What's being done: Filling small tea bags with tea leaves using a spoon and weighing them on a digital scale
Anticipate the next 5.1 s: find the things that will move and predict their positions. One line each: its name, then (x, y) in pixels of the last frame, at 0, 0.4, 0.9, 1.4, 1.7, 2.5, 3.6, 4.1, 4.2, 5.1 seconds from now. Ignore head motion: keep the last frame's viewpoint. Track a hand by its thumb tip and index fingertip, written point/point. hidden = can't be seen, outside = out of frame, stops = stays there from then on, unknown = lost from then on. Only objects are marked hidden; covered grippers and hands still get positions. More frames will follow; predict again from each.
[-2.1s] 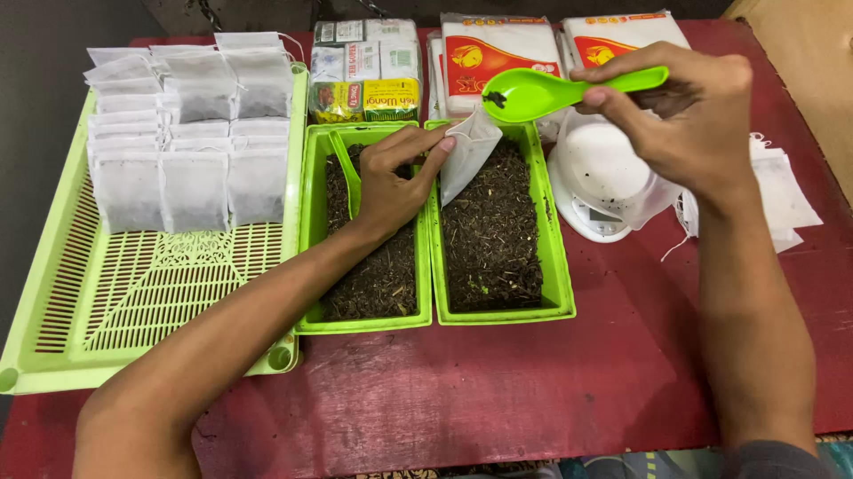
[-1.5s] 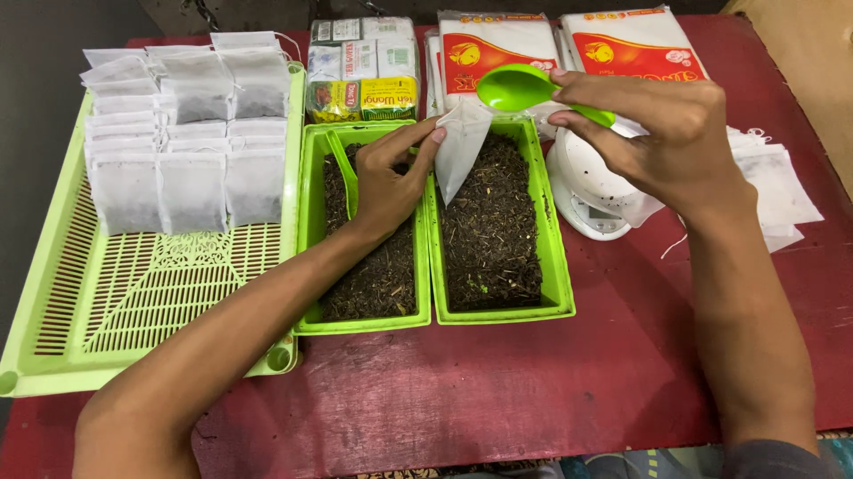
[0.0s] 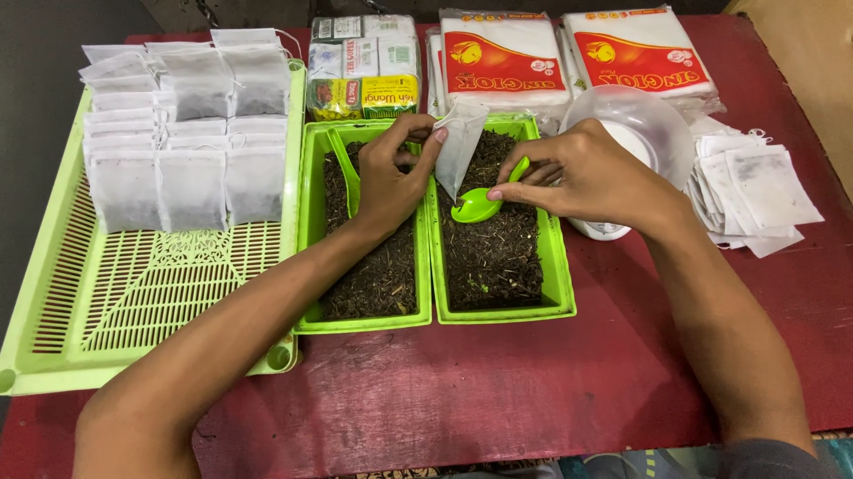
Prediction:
green plastic spoon: (492, 197) (505, 182) (563, 100) (535, 98) (543, 93) (533, 155) (526, 139) (543, 121) (556, 100) (531, 97)
left hand: (443, 134)/(438, 134) (430, 128)/(428, 121) (445, 142)/(453, 128) (450, 145)/(456, 131) (447, 141)/(452, 129) (449, 139)/(452, 128) (442, 138)/(442, 131) (443, 138)/(440, 134) (445, 138)/(440, 136) (450, 142)/(447, 139)
right hand: (496, 202)/(502, 191) (518, 175)/(510, 161) (588, 94)/(597, 78) (543, 131)/(548, 112) (552, 116)/(566, 93) (537, 156)/(546, 142) (537, 130)/(536, 121) (555, 107)/(556, 105) (571, 84)/(577, 81) (543, 113)/(556, 94)

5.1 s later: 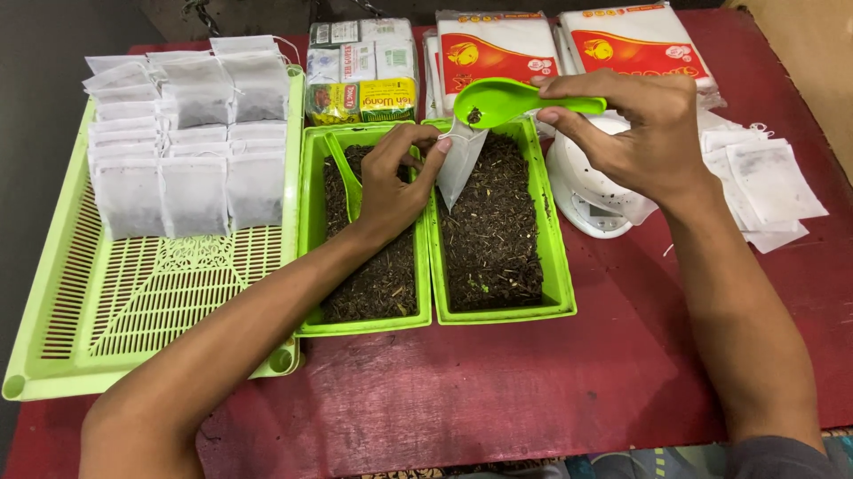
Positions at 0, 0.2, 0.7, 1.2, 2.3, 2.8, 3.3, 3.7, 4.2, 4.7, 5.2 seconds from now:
green plastic spoon: (525, 98) (531, 86) (528, 126) (519, 127) (542, 77) (519, 90) (523, 118) (520, 139) (520, 126) stops
white drawstring tea bag: (460, 160) (461, 154) (456, 140) (456, 143) (454, 153) (454, 152) (458, 149) (458, 151) (460, 163) (477, 118) (470, 115)
left hand: (446, 145)/(444, 142) (445, 145)/(445, 139) (435, 136)/(438, 128) (437, 138)/(439, 130) (437, 138)/(433, 137) (438, 139)/(434, 136) (438, 140)/(443, 131) (434, 139)/(446, 127) (437, 144)/(452, 133) (471, 163)/(468, 137) (466, 159)/(464, 137)
right hand: (537, 114)/(550, 96) (541, 108)/(549, 85) (537, 128)/(540, 112) (529, 127)/(525, 114) (559, 71)/(569, 61) (531, 119)/(540, 100) (536, 117)/(531, 107) (515, 132)/(508, 97) (490, 170)/(480, 154) (495, 135)/(498, 128) (479, 157)/(479, 142)

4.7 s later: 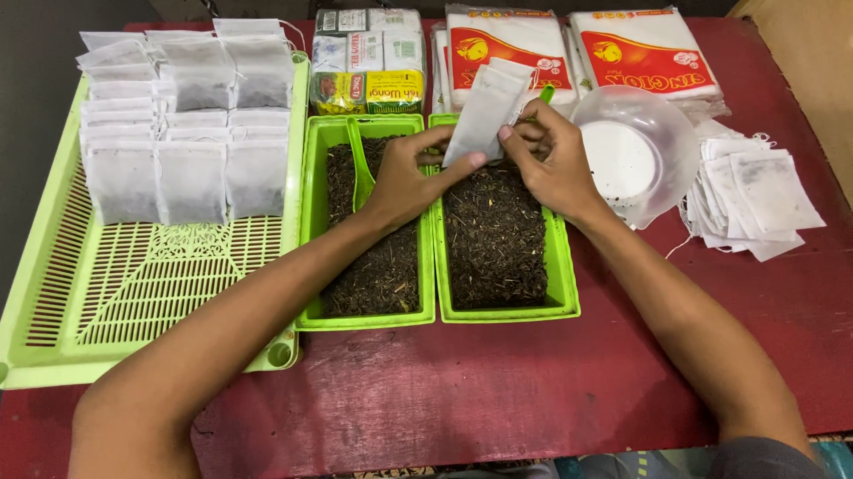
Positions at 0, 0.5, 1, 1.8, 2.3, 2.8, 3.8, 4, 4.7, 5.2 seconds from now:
white drawstring tea bag: (488, 113) (482, 110) (476, 135) (483, 116) (487, 122) (481, 119) (492, 105) (492, 114) (495, 121) (474, 136)
left hand: (482, 159)/(478, 132) (476, 154)/(474, 132) (475, 154)/(470, 131) (467, 139)/(474, 130) (472, 143)/(471, 128) (468, 142)/(468, 140) (476, 156)/(475, 134) (472, 154)/(467, 136) (466, 147)/(435, 153) (473, 153)/(466, 130)
right hand: (504, 132)/(508, 125) (488, 153)/(489, 138) (486, 164)/(481, 136) (488, 159)/(484, 141) (495, 149)/(488, 149) (493, 147)/(486, 143) (490, 156)/(488, 143) (497, 142)/(491, 155) (493, 147)/(484, 152) (487, 165)/(494, 143)

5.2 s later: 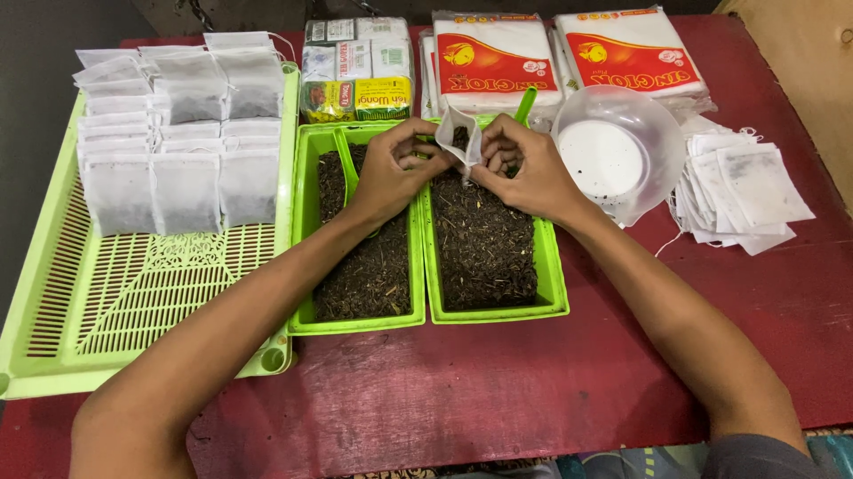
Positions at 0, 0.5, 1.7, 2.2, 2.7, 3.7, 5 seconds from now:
green plastic spoon: (518, 121) (518, 121) (518, 121) (512, 140) (517, 149) (502, 205) (502, 138)
white drawstring tea bag: (460, 140) (461, 140) (441, 134) (437, 127) (443, 136) (449, 141) (451, 137)
left hand: (459, 156)/(452, 134) (454, 153)/(450, 132) (415, 125)/(426, 117) (414, 123)/(419, 119) (417, 122)/(431, 117) (422, 128)/(437, 123) (430, 126)/(436, 117)
right hand: (475, 168)/(480, 146) (474, 172)/(469, 129) (527, 90)/(555, 79) (506, 147)/(507, 133) (518, 137)/(510, 108) (491, 190)/(493, 175) (508, 133)/(488, 108)

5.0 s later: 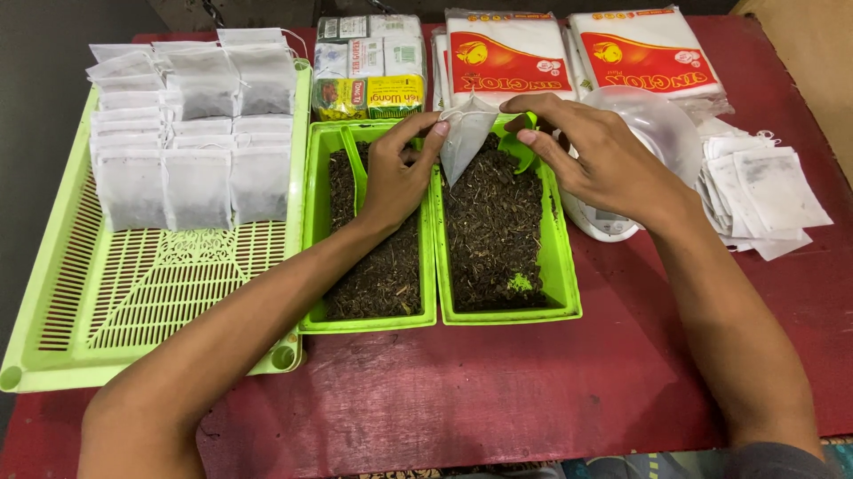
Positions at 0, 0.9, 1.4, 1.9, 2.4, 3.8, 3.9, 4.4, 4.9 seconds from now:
green plastic spoon: (520, 138) (533, 130) (539, 143) (537, 149) (566, 114) (540, 92) (552, 82) (553, 130) (544, 134)
white drawstring tea bag: (464, 136) (451, 130) (452, 131) (459, 137) (469, 140) (469, 153) (463, 146) (453, 135) (460, 140)
left hand: (444, 125)/(449, 116) (430, 125)/(435, 121) (431, 124)/(436, 125) (440, 129)/(442, 124) (452, 138)/(450, 129) (451, 139)/(449, 133) (442, 133)/(438, 127) (431, 124)/(434, 113) (441, 132)/(442, 119)
right hand: (525, 133)/(504, 107) (534, 125)/(532, 110) (548, 123)/(558, 118) (542, 128)/(556, 128) (591, 78)/(598, 78) (568, 108)/(567, 105) (580, 89)/(587, 75) (564, 117)/(577, 100) (551, 119)/(574, 109)

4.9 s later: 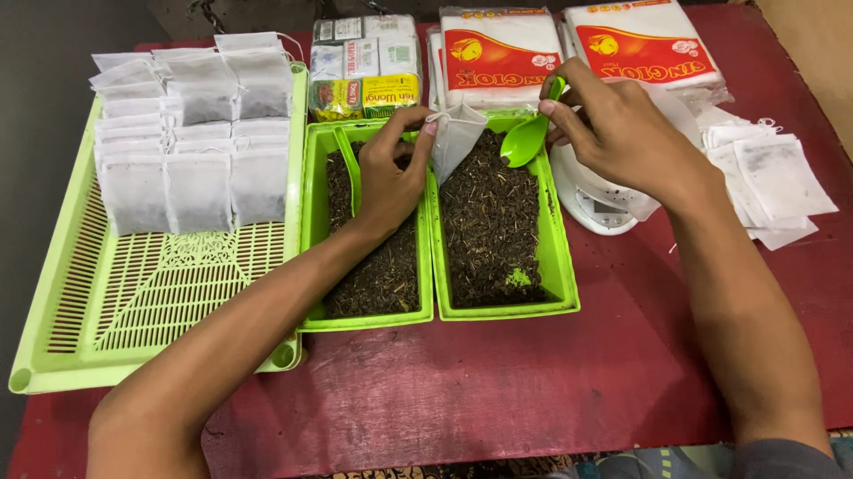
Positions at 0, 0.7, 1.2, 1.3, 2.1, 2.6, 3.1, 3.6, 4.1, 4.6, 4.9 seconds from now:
green plastic spoon: (536, 128) (539, 125) (559, 71) (553, 74) (544, 108) (527, 141) (529, 144) (549, 117) (551, 68) (533, 74) (535, 129)
white drawstring tea bag: (453, 137) (455, 140) (464, 148) (466, 153) (461, 146) (460, 146) (460, 147) (460, 147) (464, 152) (464, 151) (457, 144)
left hand: (434, 129)/(435, 117) (432, 130)/(436, 121) (445, 136)/(448, 128) (447, 135)/(450, 135) (438, 133)/(444, 120) (440, 132)/(445, 121) (441, 133)/(446, 123) (440, 133)/(444, 122) (448, 139)/(449, 136) (444, 139)/(449, 128) (431, 126)/(441, 114)
right hand: (543, 113)/(565, 102) (562, 90)/(563, 91) (607, 37)/(611, 33) (598, 48)/(606, 36) (562, 85)/(566, 82) (536, 120)/(542, 117) (542, 116)/(546, 118) (573, 80)/(584, 81) (600, 39)/(608, 33) (568, 78)/(574, 72) (542, 116)/(540, 100)

